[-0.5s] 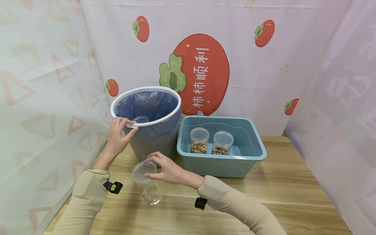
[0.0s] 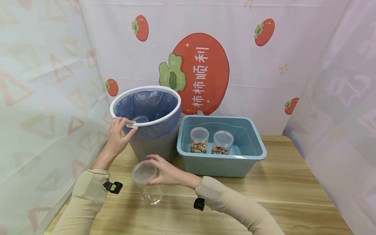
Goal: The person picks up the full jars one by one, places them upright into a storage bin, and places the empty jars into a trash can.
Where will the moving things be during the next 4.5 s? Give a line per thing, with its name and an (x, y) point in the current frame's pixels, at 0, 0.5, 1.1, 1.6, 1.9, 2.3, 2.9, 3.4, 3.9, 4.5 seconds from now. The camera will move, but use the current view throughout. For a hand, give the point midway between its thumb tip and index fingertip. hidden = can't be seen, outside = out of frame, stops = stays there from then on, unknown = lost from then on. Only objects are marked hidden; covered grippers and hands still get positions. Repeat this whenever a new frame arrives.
empty clear plastic jar with lid: (148, 182) (148, 182) (149, 181) (153, 177) (155, 173) (159, 167) (166, 149) (173, 134) (180, 117) (178, 99)
right hand: (143, 175) (142, 177) (142, 176) (147, 169) (150, 165) (154, 157) (166, 137) (180, 116) (193, 96) (199, 81)

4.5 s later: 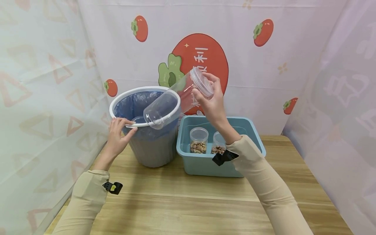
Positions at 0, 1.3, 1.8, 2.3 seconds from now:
empty clear plastic jar with lid: (177, 99) (166, 98) (166, 103) hidden
right hand: (198, 81) (177, 83) (168, 93) (173, 108)

